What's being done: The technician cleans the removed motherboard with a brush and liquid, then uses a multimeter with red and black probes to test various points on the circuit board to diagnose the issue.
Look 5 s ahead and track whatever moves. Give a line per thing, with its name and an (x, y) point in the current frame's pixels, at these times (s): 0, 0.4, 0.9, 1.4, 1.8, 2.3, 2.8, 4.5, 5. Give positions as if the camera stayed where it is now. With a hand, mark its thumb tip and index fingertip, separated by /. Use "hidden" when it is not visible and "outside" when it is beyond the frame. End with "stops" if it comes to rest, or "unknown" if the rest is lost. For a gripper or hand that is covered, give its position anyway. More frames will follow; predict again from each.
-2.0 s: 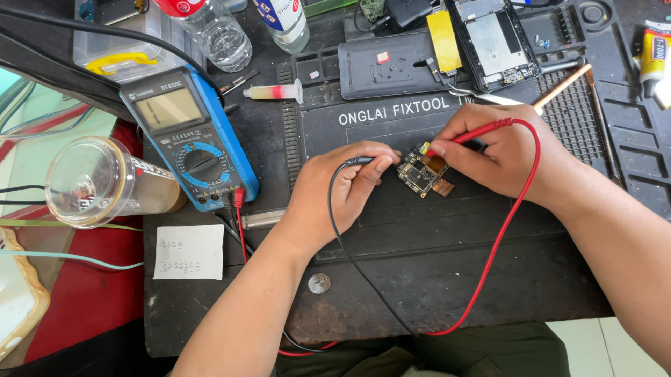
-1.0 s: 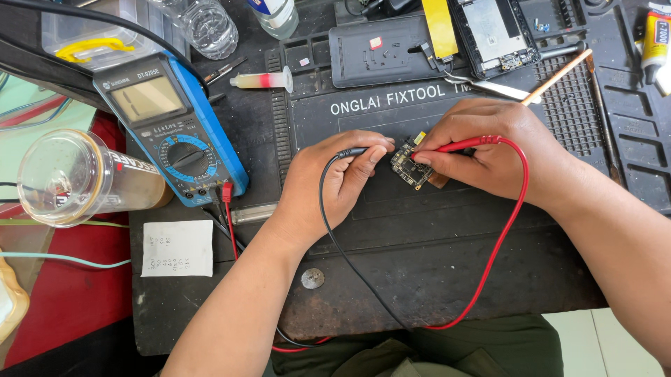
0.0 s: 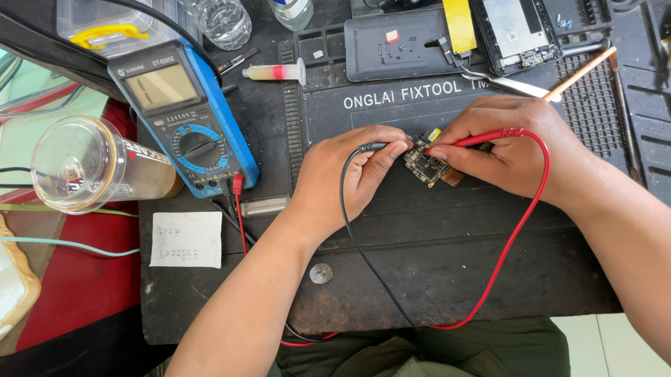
red multimeter probe: (482, 137) (497, 119) (489, 124) (489, 124) (490, 124) (490, 124) (488, 125) hidden hidden
black multimeter probe: (377, 146) (368, 144) (360, 138) (367, 142) (368, 144) (367, 142) (367, 144) (376, 127) (374, 127)
left hand: (402, 153)/(407, 151) (393, 147)/(404, 150) (383, 142)/(394, 157) (388, 149)/(399, 159) (389, 149)/(399, 160) (387, 147)/(398, 159) (390, 149)/(399, 157) (383, 142)/(383, 156) (382, 141)/(385, 153)
right hand: (435, 158)/(440, 159) (446, 140)/(452, 139) (441, 144)/(447, 143) stops

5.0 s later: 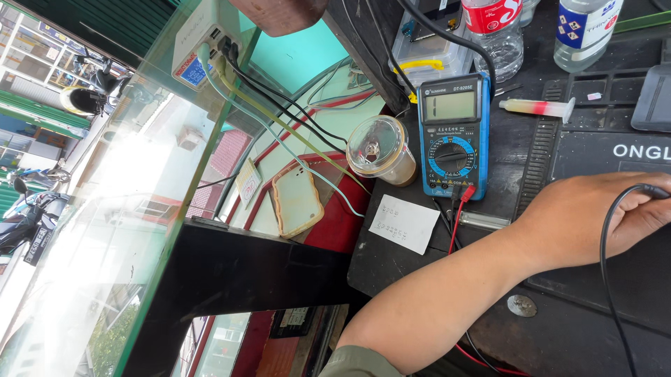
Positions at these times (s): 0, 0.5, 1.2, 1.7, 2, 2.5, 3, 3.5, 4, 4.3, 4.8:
black multimeter probe: (657, 192) outside (660, 202) stops
left hand: outside/(659, 225) outside outside outside outside outside outside outside outside outside outside

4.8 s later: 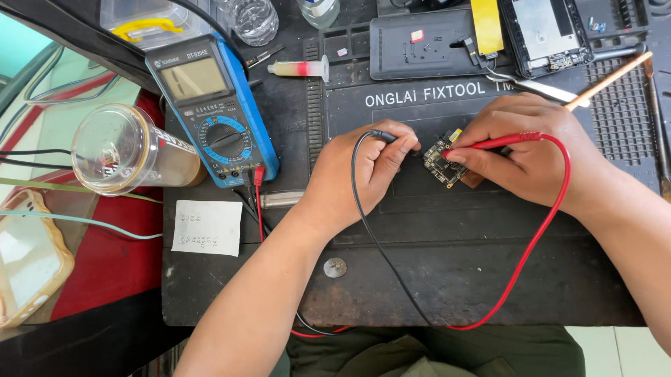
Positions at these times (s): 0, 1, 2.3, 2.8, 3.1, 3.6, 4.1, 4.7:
red multimeter probe: (498, 141) (495, 142) (497, 147) (519, 130) (517, 125) (510, 129) stops
black multimeter probe: (386, 136) (386, 136) (387, 138) (386, 138) (387, 137) (386, 137) (386, 137) (408, 161)
left hand: (407, 145)/(412, 162) (408, 145)/(416, 160) (415, 147)/(420, 157) (408, 141)/(418, 156) (410, 140)/(418, 156) (410, 138)/(416, 155) (409, 139)/(417, 155) (438, 165)/(447, 168)
right hand: (450, 161)/(458, 158) (450, 158)/(455, 155) (461, 157)/(469, 156) (474, 135)/(495, 158) (474, 131)/(493, 157) (470, 134)/(488, 157) (470, 140)/(485, 157) (466, 141)/(481, 155)

